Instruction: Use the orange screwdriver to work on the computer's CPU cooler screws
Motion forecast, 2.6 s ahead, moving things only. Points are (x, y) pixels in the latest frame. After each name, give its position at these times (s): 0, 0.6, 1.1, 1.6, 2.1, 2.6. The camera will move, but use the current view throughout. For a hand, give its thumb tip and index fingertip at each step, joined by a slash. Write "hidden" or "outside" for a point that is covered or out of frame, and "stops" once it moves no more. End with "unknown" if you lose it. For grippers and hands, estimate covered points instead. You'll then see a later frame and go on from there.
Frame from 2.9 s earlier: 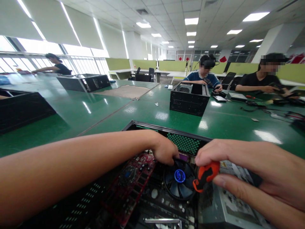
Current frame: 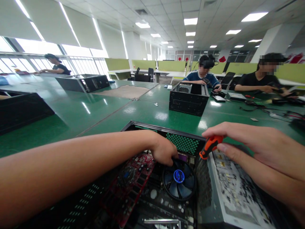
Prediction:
orange and black screwdriver: (209, 147) (205, 148) (204, 151) (205, 149) (204, 151) (204, 147)
right hand: (216, 146)/(198, 146) (210, 140)/(194, 145) (204, 150)/(192, 144) (214, 141)/(199, 147) (202, 144)/(195, 147) (207, 141)/(194, 144)

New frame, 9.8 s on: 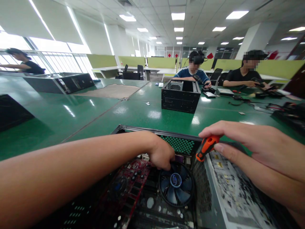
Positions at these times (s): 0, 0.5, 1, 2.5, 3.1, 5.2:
orange and black screwdriver: (206, 148) (203, 148) (203, 148) (188, 196) (170, 191) (192, 198)
left hand: (161, 173)/(163, 176) (162, 174)/(165, 176) (163, 174)/(164, 175) (162, 174)/(162, 173) (156, 176)/(156, 174) unknown
right hand: (212, 138)/(196, 144) (213, 142)/(194, 145) (207, 142)/(191, 147) (201, 184)/(189, 166) (176, 208)/(164, 189) (199, 209)/(182, 198)

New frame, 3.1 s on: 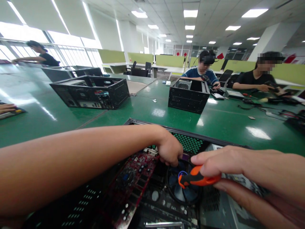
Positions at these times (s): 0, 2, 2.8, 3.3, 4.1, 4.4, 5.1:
orange and black screwdriver: (195, 178) (222, 185) (229, 190) (229, 194) (229, 147) (227, 146) (226, 147)
right hand: (203, 194)/(189, 176) (231, 195)/(211, 184) (225, 214)/(214, 181) (229, 210)/(225, 189) (239, 140)/(226, 141) (239, 138)/(226, 140) (238, 140)/(224, 144)

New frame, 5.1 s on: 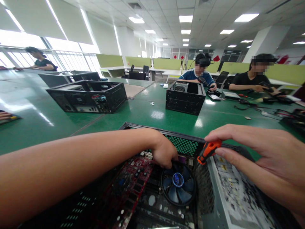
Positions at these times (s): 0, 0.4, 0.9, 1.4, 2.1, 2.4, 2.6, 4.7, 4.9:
orange and black screwdriver: (207, 151) (206, 152) (207, 152) (208, 155) (209, 148) (212, 189) (210, 189) (194, 200) (195, 194)
right hand: (218, 144)/(205, 148) (211, 161)/(207, 145) (210, 142)/(205, 148) (209, 151)/(212, 158) (207, 159)/(194, 143) (207, 182)/(195, 164) (206, 191)/(193, 172) (211, 202)/(204, 184) (209, 200)/(201, 191)

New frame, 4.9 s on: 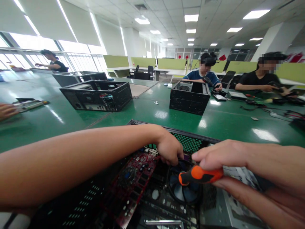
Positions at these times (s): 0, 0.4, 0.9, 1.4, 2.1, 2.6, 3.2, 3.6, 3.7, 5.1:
orange and black screwdriver: (198, 175) (199, 178) (199, 178) (204, 186) (205, 185) (201, 172) (214, 178) (209, 176) stops
right hand: (211, 180)/(203, 172) (203, 191)/(192, 171) (206, 194)/(193, 172) (205, 190)/(195, 172) (202, 184)/(193, 168) (208, 174)/(197, 170) (210, 184)/(194, 161) (214, 174)/(197, 171) (213, 172)/(197, 172) (203, 182)/(187, 167)

